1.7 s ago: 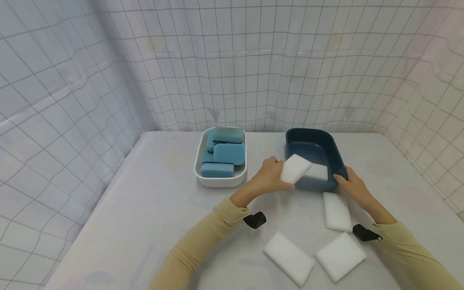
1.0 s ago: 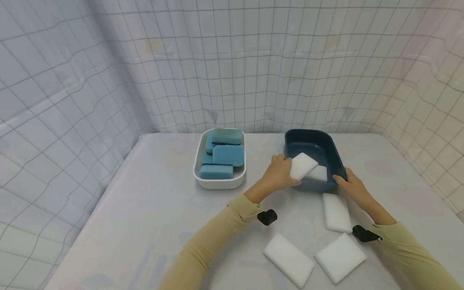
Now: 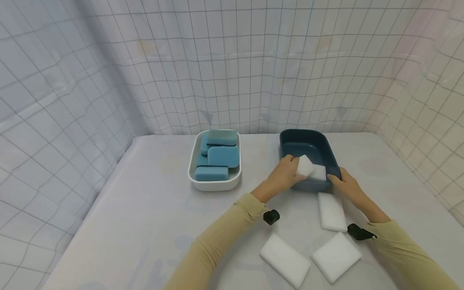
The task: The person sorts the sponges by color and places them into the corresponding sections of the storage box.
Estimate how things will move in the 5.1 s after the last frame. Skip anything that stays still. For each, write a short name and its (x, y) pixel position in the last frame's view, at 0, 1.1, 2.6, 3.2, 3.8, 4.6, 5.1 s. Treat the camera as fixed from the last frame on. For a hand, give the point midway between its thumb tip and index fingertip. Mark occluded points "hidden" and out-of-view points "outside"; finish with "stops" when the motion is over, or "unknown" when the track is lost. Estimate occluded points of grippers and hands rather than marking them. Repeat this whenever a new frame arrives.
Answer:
white rectangular sponge: (285, 260) (285, 260) (285, 260) (285, 260) (285, 260) (285, 247) (284, 224)
left hand: (295, 168) (287, 169) (277, 222) (276, 242) (270, 252) (268, 239) (268, 219)

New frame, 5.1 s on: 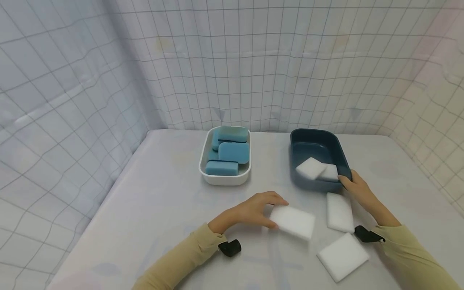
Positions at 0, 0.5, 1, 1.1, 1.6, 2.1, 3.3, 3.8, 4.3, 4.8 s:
white rectangular sponge: (292, 222) (299, 194) (306, 184) (305, 182) (309, 177) (319, 174) stops
left hand: (276, 216) (283, 192) (290, 182) (290, 180) (293, 176) (302, 172) (306, 166) (302, 161) (288, 162) (287, 167)

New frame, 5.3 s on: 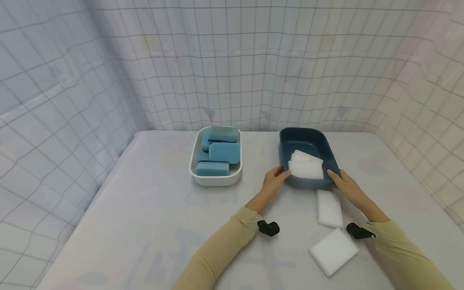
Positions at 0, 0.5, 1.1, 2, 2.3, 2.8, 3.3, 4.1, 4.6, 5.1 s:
white rectangular sponge: (334, 251) (334, 251) (334, 251) (334, 251) (335, 251) (335, 248) (336, 243) (334, 190) (326, 170) (316, 159)
right hand: (323, 171) (329, 181) (332, 208) (322, 248) (322, 249) (321, 245) (323, 241) (325, 191) (319, 173) (309, 160)

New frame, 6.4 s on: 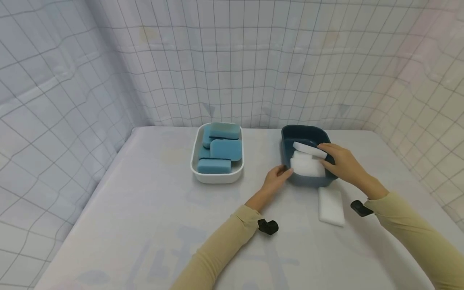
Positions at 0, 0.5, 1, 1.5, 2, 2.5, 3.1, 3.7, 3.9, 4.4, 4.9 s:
right hand: (312, 154) (321, 159) (334, 166) (339, 177) (329, 197) (324, 205) (323, 208) (321, 208) (322, 208) (324, 207) (325, 206)

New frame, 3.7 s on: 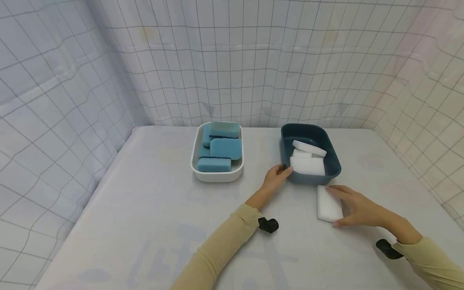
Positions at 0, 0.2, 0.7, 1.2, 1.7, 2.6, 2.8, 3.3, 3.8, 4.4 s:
white rectangular sponge: (330, 204) (331, 205) (332, 205) (332, 201) (330, 190) (320, 170) (318, 168) (313, 163) (304, 160) hidden
right hand: (321, 206) (322, 206) (323, 206) (325, 204) (323, 192) (314, 173) (312, 170) (308, 165) (300, 158) unknown

